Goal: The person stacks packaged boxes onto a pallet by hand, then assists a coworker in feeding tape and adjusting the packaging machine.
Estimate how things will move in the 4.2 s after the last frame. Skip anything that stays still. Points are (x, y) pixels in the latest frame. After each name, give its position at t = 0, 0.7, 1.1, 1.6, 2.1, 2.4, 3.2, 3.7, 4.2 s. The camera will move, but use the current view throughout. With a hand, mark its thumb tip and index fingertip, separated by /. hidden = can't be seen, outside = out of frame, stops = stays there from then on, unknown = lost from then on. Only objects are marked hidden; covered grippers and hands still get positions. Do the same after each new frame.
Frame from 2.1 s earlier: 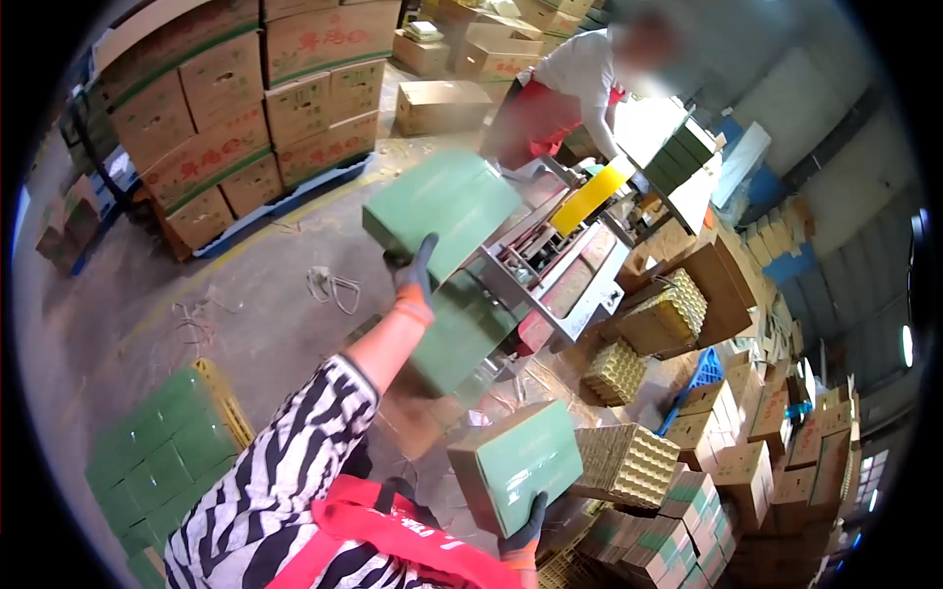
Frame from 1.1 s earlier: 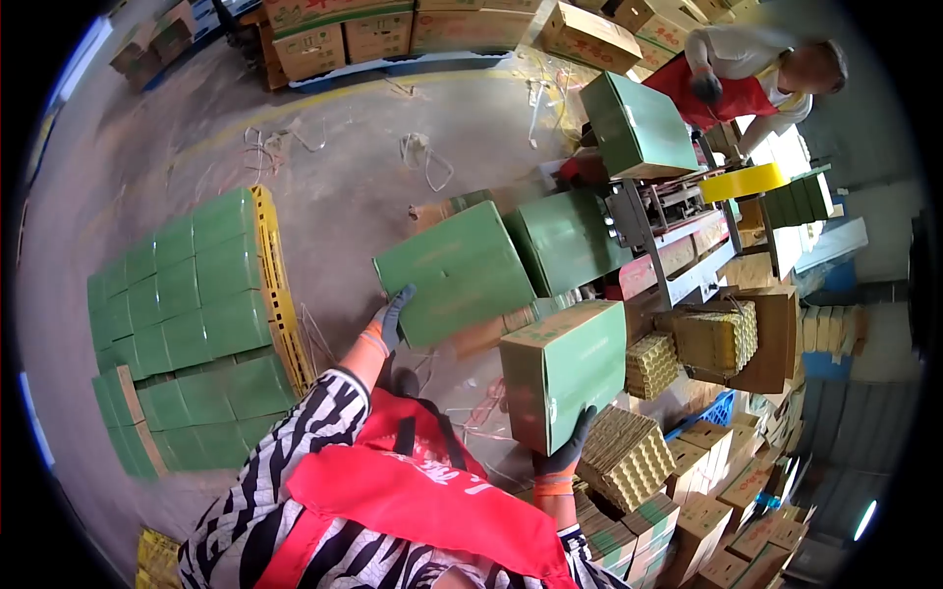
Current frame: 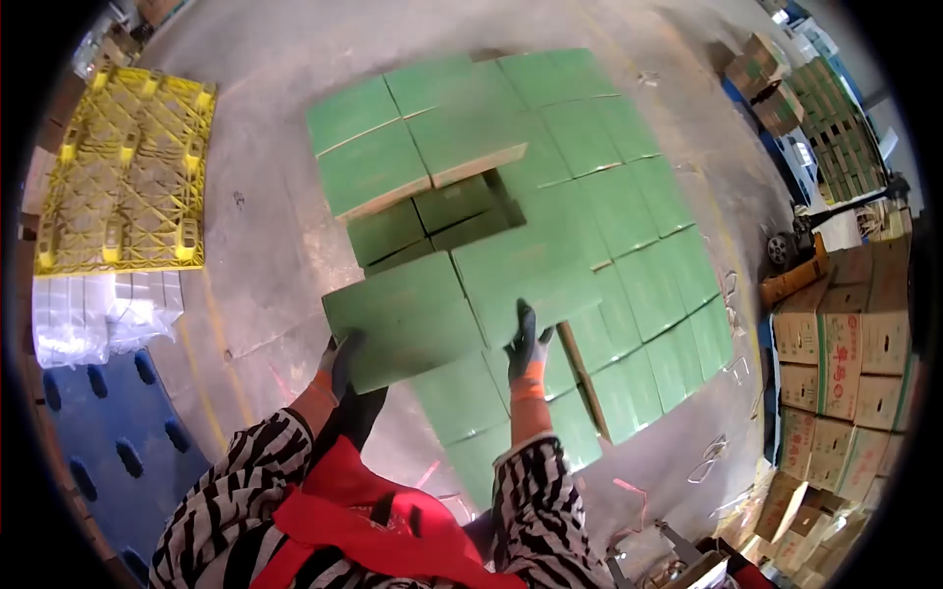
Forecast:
green cardboard box: (523, 280) (488, 193) (481, 195) (481, 195) hidden hidden hidden hidden hidden
green cardboard box: (401, 321) (398, 229) (398, 229) (398, 229) (398, 229) hidden hidden hidden hidden
green cardboard box: (438, 84) (438, 84) (442, 94) (420, 84) (685, 322) outside outside stops
green cardboard box: outside outside outside outside outside outside outside (676, 572) (632, 531)
left hand: (356, 335)/(359, 321) (322, 212)/(302, 212) (415, 157)/(408, 130) (414, 157)/(407, 131) (402, 147)/(401, 122) (445, 376)/(460, 355) (671, 565)/(673, 550) (682, 585)/(684, 575) (632, 529)/(638, 509)
right hand: (536, 312)/(538, 307) (501, 135)/(524, 131) (475, 83)/(504, 88) (452, 66)/(469, 62) (681, 400)/(670, 378) outside outside outside outside/(659, 577)

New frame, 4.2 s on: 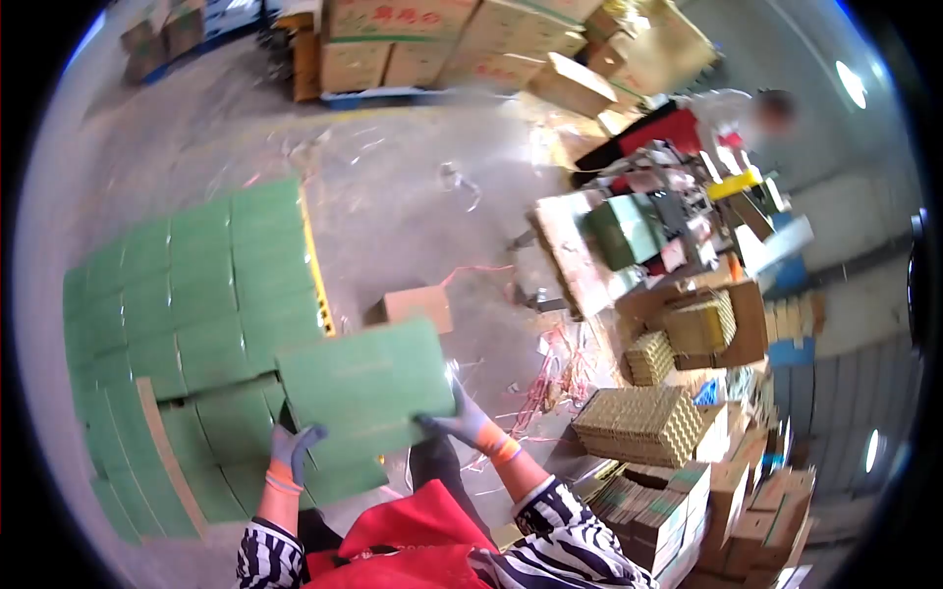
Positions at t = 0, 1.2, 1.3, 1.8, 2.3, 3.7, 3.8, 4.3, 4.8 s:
green cardboard box: (622, 231) (622, 231) (622, 231) (622, 231) (622, 231) (583, 257) (571, 273) (493, 306) (458, 337)
green cardboard box: (620, 237) (620, 237) (620, 237) (620, 237) (620, 237) (620, 237) (620, 237) (620, 237) (594, 289)
green cardboard box: (365, 390) (314, 404) stops
green cardboard box: (415, 309) (415, 309) (415, 309) (431, 359) (387, 393) (718, 239) (718, 239) (718, 239) hidden
left hand: (318, 423)/(311, 403) (397, 344)/(377, 340) (397, 320)/(376, 319) (376, 355)/(387, 347) (324, 421)/(320, 403) (556, 230)/(549, 229) (534, 270)/(528, 268) (450, 346)/(455, 335) (420, 386)/(432, 365)
right hand: (423, 416)/(442, 364) (460, 319)/(466, 316) (445, 303)/(461, 300) (482, 337)/(470, 333) (455, 362)/(437, 360) (626, 261)/(635, 266) (616, 272)/(627, 268) (630, 269)/(639, 247) (617, 333)/(618, 315)

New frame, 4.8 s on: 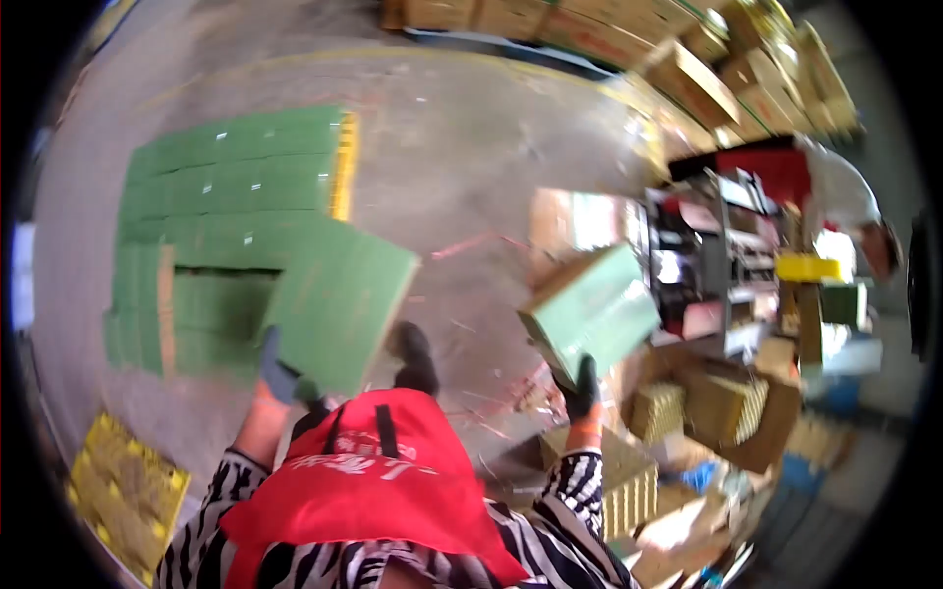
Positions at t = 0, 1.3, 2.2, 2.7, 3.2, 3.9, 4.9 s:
green cardboard box: (339, 302) (111, 421) (115, 351) (125, 341) (122, 358) (184, 281) (182, 280)
green cardboard box: (592, 314) (113, 303) (121, 279) (127, 277) (115, 275) stops
left hand: (281, 328)/(307, 316) (111, 450)/(113, 436) (108, 380)/(111, 369) (115, 373)/(119, 364) (110, 385)/(115, 377) (155, 365)/(155, 365) (115, 360)/(125, 355)
right hand: (573, 376)/(586, 358) (101, 319)/(107, 318) (107, 263)/(105, 245) (114, 259)/(115, 242) (106, 344)/(110, 320) (187, 292)/(195, 285) (165, 353)/(177, 349)

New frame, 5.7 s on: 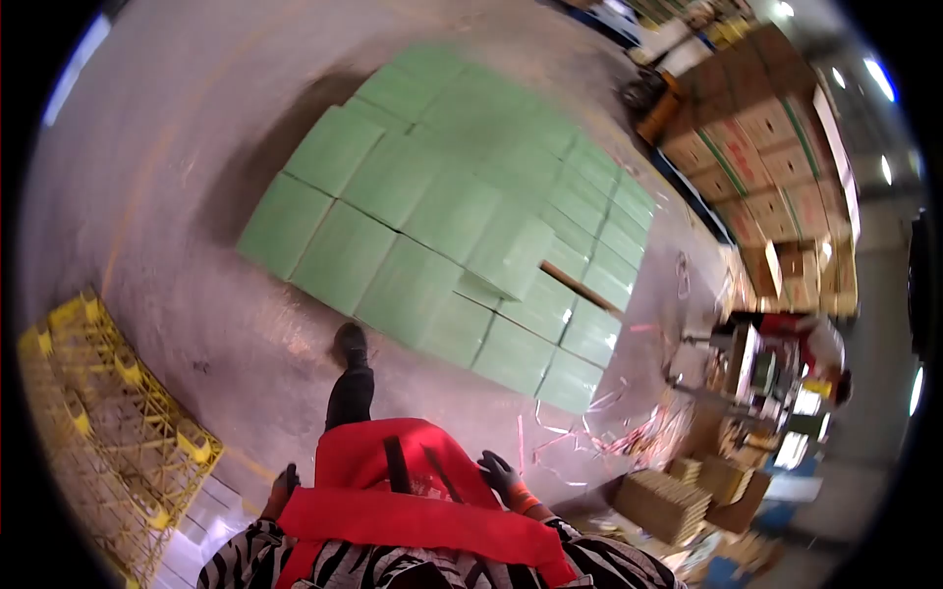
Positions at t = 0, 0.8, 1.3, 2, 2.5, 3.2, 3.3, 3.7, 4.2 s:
green cardboard box: hidden (763, 374) (763, 374) (762, 375) (758, 378) (584, 377) (540, 374) (468, 327) (464, 323)
left hand: (291, 462)/(298, 472) (565, 452)/(555, 446) (695, 400)/(690, 393) (744, 366)/(736, 359) (755, 383)/(748, 362) (532, 454)/(511, 450) (496, 477)/(477, 476) (477, 489)/(467, 487) (478, 475)/(466, 472)
right hand: (488, 461)/(483, 454) (605, 544)/(600, 536) (679, 502)/(674, 502) (758, 399)/(767, 387) (766, 398)/(765, 392) (611, 387)/(596, 384) (569, 384)/(555, 381) (489, 338)/(484, 337) (508, 370)/(502, 355)

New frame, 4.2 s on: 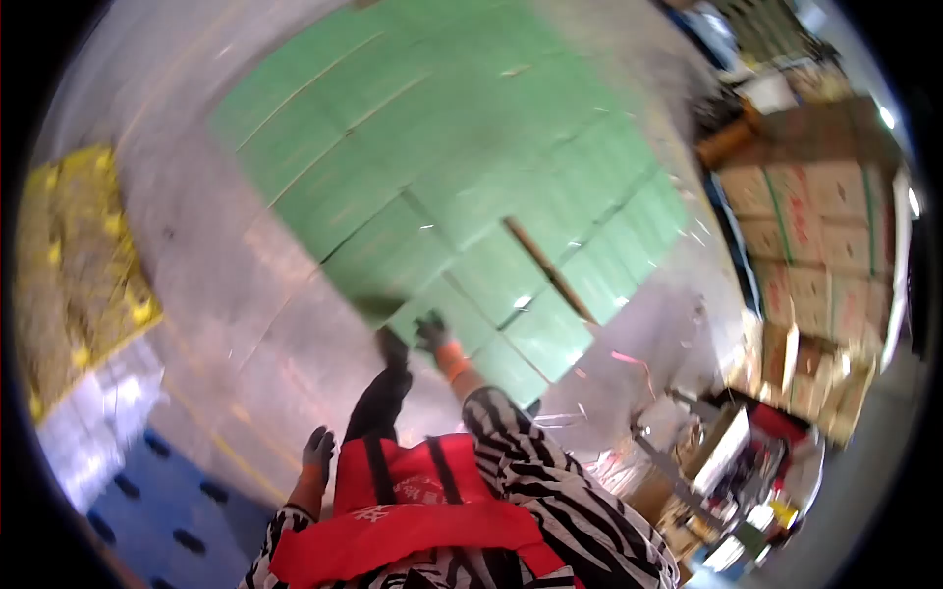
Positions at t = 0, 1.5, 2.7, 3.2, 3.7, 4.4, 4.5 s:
left hand: (329, 434)/(325, 425) (735, 505)/(738, 496) (724, 525)/(734, 515) stops
right hand: (415, 332)/(420, 313) (633, 560)/(626, 556) (736, 532)/(740, 530) stops

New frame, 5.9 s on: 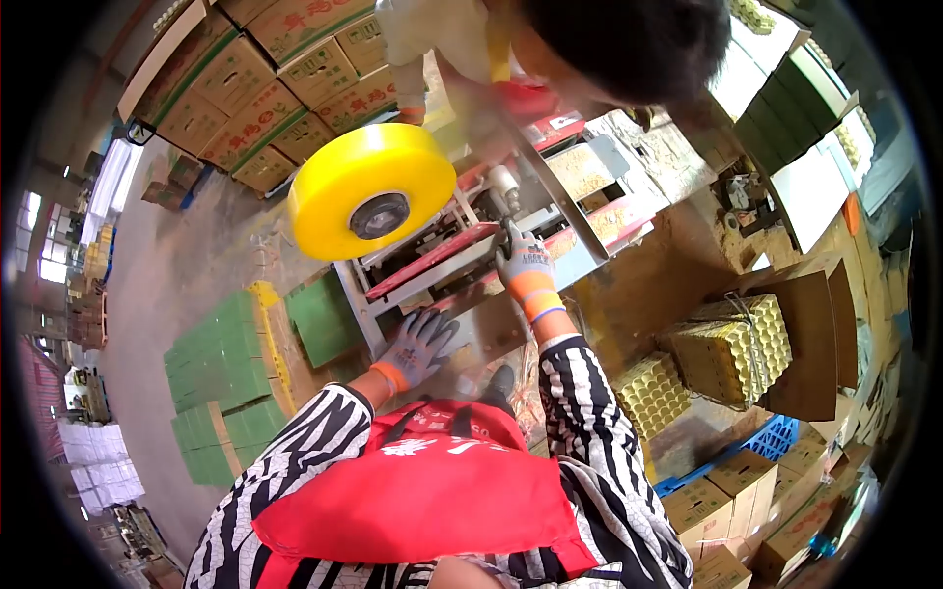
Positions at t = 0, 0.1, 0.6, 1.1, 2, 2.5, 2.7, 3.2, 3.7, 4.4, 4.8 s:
right hand: (499, 252)/(508, 223) (498, 252)/(511, 221) (506, 257)/(508, 220) (500, 249)/(505, 222) (502, 213)/(518, 206) (494, 209)/(515, 196) (498, 207)/(519, 197) (503, 210)/(513, 203) (506, 212)/(516, 210) (500, 224)/(507, 211) (514, 224)/(524, 208)

